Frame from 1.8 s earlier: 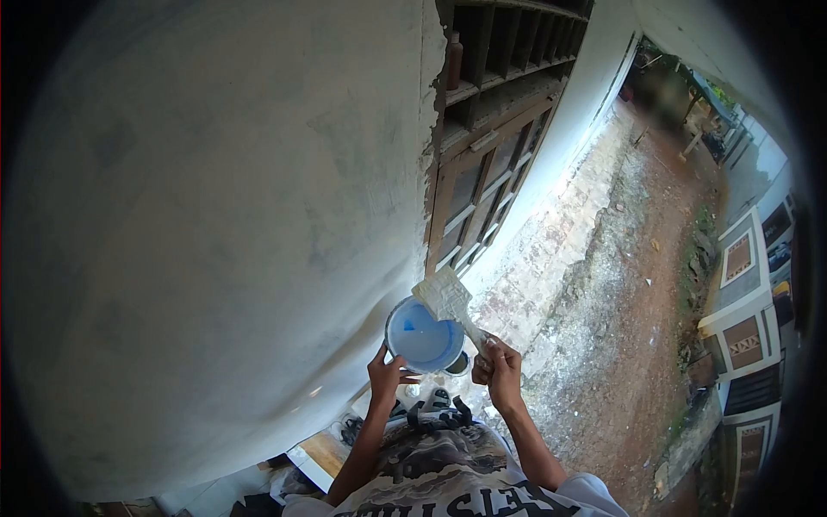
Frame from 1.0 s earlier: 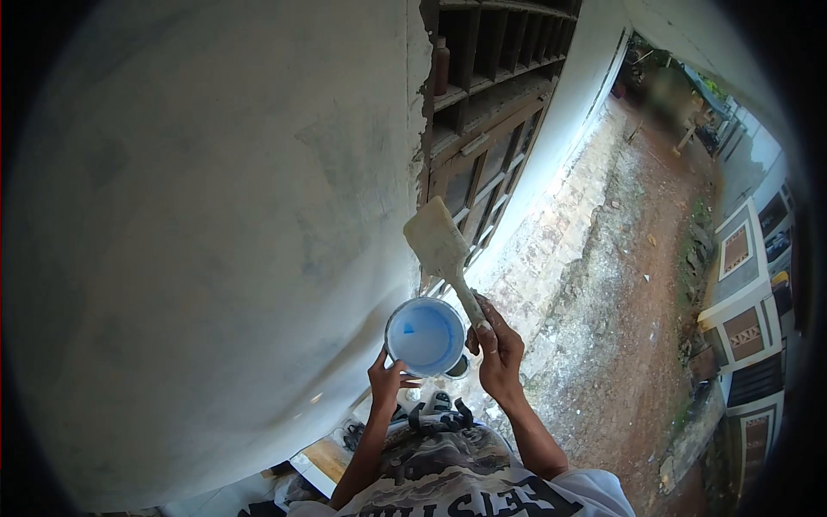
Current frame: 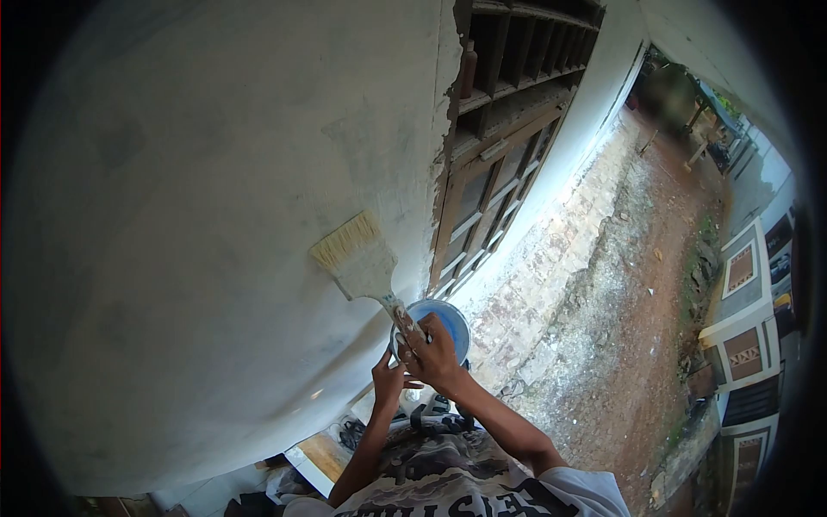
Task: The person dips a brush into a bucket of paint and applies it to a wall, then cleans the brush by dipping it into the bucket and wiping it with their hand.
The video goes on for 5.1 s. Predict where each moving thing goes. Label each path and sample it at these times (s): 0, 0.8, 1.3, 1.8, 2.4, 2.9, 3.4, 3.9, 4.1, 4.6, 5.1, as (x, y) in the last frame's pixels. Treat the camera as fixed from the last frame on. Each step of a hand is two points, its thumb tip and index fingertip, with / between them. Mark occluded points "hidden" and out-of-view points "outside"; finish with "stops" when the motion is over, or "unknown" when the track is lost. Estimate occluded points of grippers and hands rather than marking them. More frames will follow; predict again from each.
blue paint bucket: (437, 331) (417, 335) (436, 339) (435, 338) (418, 340) (421, 338) (428, 330) (430, 328) stops
wide white paintbrush: (375, 282) (437, 262) (398, 272) (406, 265) (445, 301) (453, 315) (449, 336) (458, 332) (459, 337) (443, 339) (451, 333)
left hand: (407, 359)/(400, 343) (407, 363)/(398, 341) (407, 359)/(400, 333) (396, 348)/(387, 331) (399, 361)/(392, 341) (399, 360)/(391, 340) (405, 355)/(399, 336) stops
right hand: (405, 348)/(401, 322) (441, 317)/(447, 288) (397, 336)/(413, 300) (393, 323)/(410, 289) (466, 348)/(458, 329) (476, 352)/(468, 345) (468, 378)/(470, 358) (478, 373)/(481, 354) (479, 368)/(479, 355) (467, 361)/(466, 357) (479, 356)/(475, 367)

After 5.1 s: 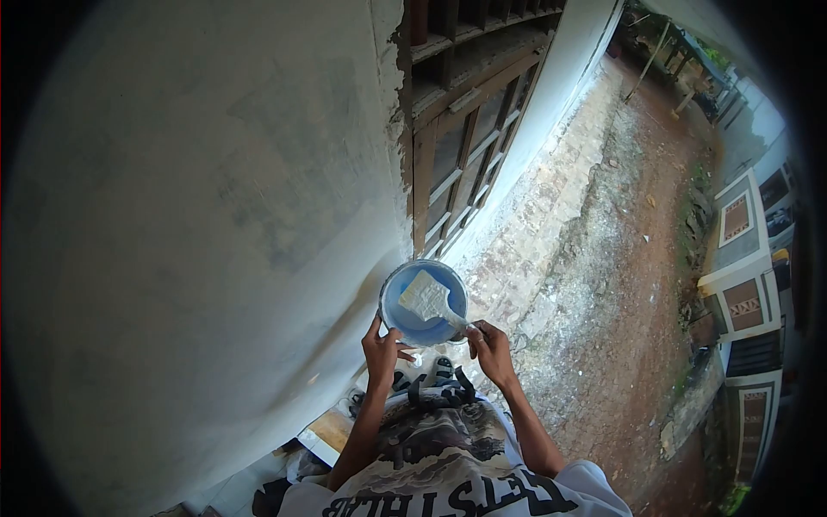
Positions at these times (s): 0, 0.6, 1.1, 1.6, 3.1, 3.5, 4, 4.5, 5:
blue paint bucket: (423, 302) (420, 300) (421, 305) (428, 307) (453, 303) stops
wide white paintbrush: (438, 306) (433, 308) (434, 325) (441, 322) (472, 323) stops
left hand: (398, 331)/(388, 310) (395, 332)/(384, 309) (399, 337)/(382, 312) (406, 340)/(386, 311) (455, 334)/(471, 294) (452, 332)/(466, 291) (447, 330)/(452, 293) (454, 327)/(463, 290) (447, 326)/(448, 291)
right hand: (470, 329)/(467, 340) (461, 329)/(464, 332) (458, 329)/(459, 337) (460, 329)/(461, 322) (474, 335)/(480, 327) (475, 335)/(481, 325) (473, 333)/(480, 331) stops

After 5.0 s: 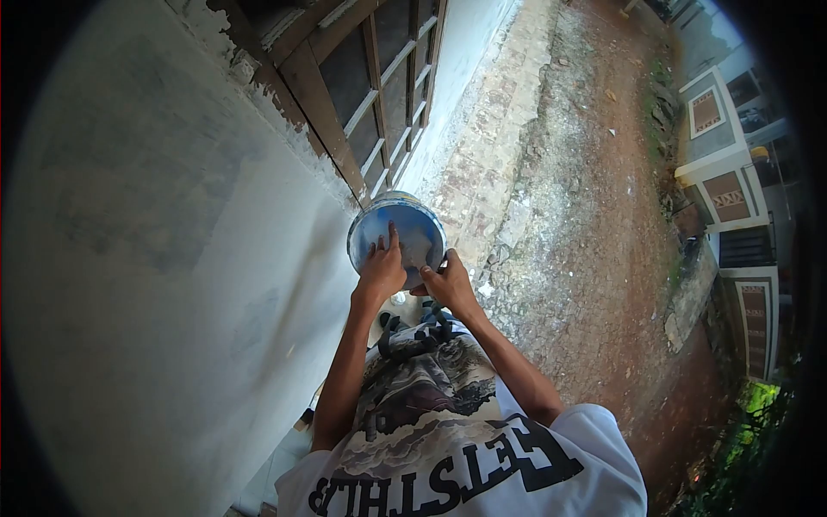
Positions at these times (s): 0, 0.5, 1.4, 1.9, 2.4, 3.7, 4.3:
left hand: (395, 263)/(387, 223) (400, 259)/(392, 218) (405, 257)/(383, 218) (408, 256)/(400, 219) (402, 270)/(398, 232) (397, 272)/(395, 243) (394, 269)/(390, 229)

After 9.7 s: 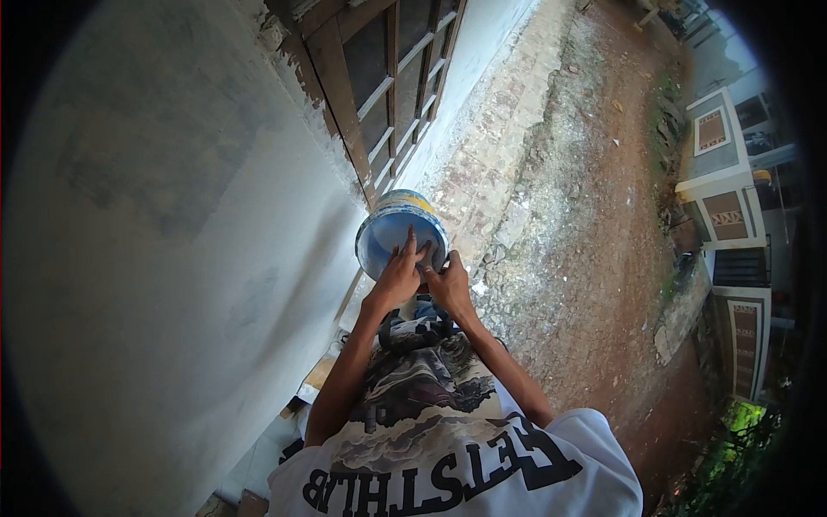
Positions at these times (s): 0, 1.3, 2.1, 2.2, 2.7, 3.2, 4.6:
left hand: (415, 268)/(409, 228) (410, 244)/(404, 219) (399, 245)/(383, 220) (399, 247)/(382, 222) (404, 254)/(383, 228) (391, 260)/(384, 226) (397, 235)/(404, 234)

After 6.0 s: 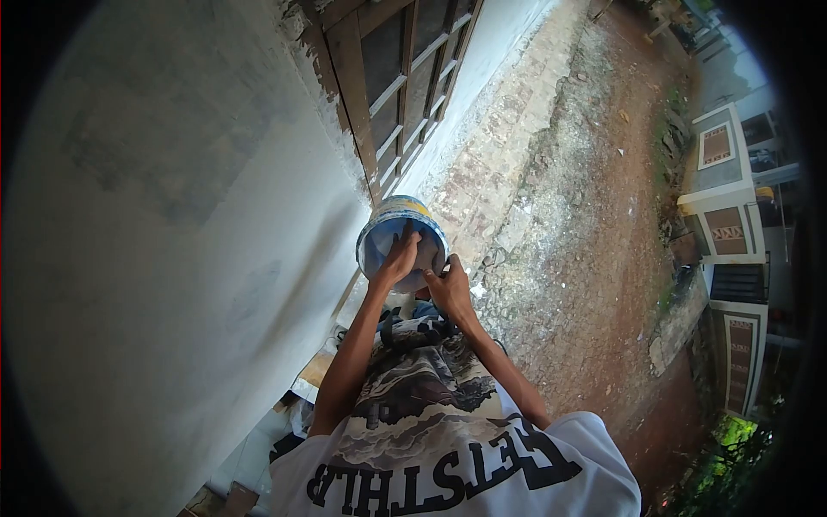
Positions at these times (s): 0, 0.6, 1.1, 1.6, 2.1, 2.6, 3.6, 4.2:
left hand: (415, 233)/(411, 227) (411, 253)/(411, 240) (410, 254)/(404, 233) (380, 262)/(384, 234) (401, 265)/(392, 238) (415, 270)/(390, 237) (418, 284)/(403, 244) (380, 270)/(377, 248)

